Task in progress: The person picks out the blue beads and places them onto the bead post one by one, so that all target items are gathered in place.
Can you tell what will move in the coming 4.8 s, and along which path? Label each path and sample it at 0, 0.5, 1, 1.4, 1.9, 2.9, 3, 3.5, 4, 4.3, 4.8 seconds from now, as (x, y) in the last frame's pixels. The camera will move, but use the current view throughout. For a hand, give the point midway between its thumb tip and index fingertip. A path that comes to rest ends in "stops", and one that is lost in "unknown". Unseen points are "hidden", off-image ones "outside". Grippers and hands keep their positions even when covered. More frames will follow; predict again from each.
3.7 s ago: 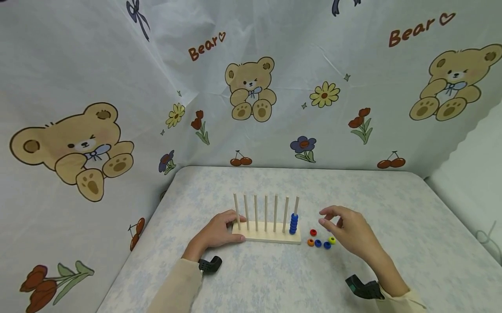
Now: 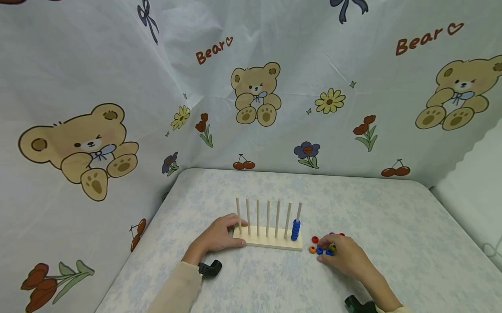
blue bead: (320, 250) (320, 250) (319, 251) (320, 251) (320, 250) (318, 235) (318, 233) (316, 227) (315, 217) (313, 212) (311, 204)
right hand: (321, 256) (320, 256) (321, 256) (321, 256) (321, 255) (319, 239) (318, 238) (318, 229) (316, 220) (315, 216) (313, 208)

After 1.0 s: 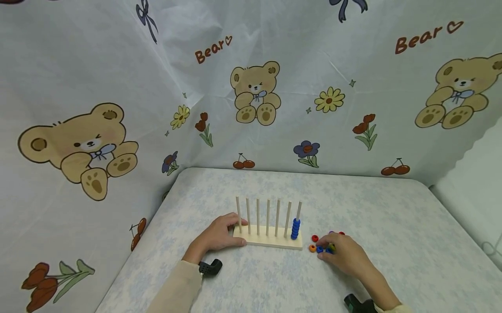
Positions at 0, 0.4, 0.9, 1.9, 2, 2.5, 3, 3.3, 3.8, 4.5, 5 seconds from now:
blue bead: (319, 250) (320, 250) (320, 248) (318, 234) (317, 232) (316, 225) (315, 215) (313, 211) (311, 203) (309, 196) (310, 195)
right hand: (321, 254) (321, 254) (321, 253) (318, 238) (318, 236) (317, 228) (316, 219) (315, 215) (312, 207) (311, 198) (313, 197)

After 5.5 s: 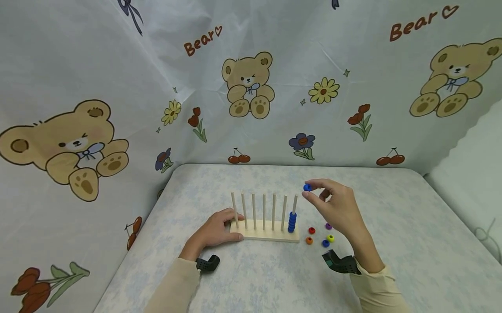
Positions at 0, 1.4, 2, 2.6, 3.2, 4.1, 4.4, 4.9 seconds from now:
blue bead: (307, 188) (298, 190) (296, 192) (297, 193) (297, 194) (296, 197) (296, 197) (293, 210)
right hand: (309, 189) (300, 192) (298, 194) (299, 195) (298, 196) stops

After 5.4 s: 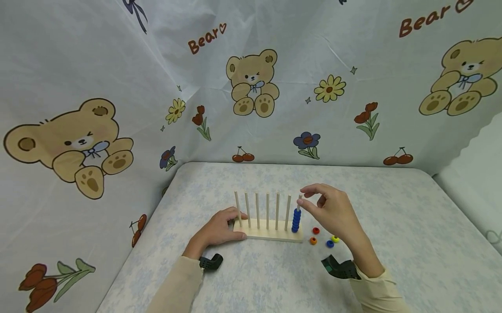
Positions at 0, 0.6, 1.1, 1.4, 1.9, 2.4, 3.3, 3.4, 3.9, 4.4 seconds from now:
right hand: (304, 198) (306, 196) (314, 193) (321, 189) (330, 186) (340, 183) (342, 200) (342, 203) (346, 215) (344, 227)

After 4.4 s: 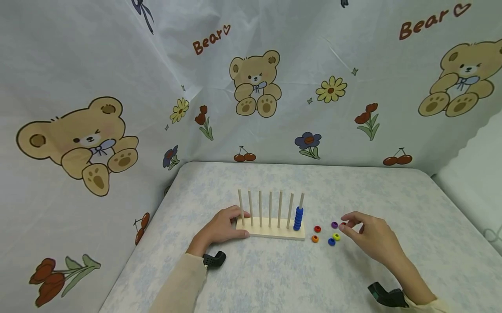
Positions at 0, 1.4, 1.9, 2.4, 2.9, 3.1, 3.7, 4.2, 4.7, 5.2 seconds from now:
blue bead: (332, 242) (332, 242) (332, 242) (331, 242) (331, 242) (331, 242) (331, 242) (331, 241) (330, 234) (327, 225)
right hand: (345, 225) (333, 245) (332, 245) (332, 246) (332, 247) (332, 247) (332, 247) (332, 245) (332, 238) (329, 228)

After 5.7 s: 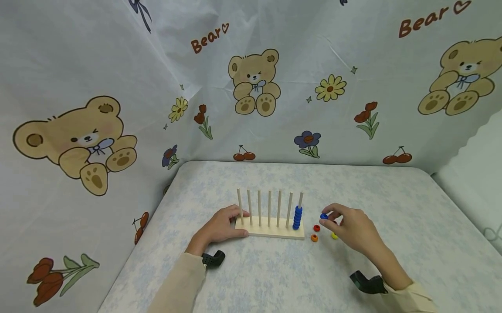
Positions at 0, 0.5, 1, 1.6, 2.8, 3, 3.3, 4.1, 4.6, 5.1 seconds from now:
blue bead: (324, 217) (322, 206) (320, 197) (318, 184) (308, 184) (306, 186) (303, 188) (303, 190) (302, 192) (301, 197)
right hand: (326, 220) (325, 210) (322, 200) (320, 187) (309, 186) (307, 188) (304, 189) (304, 192) stops

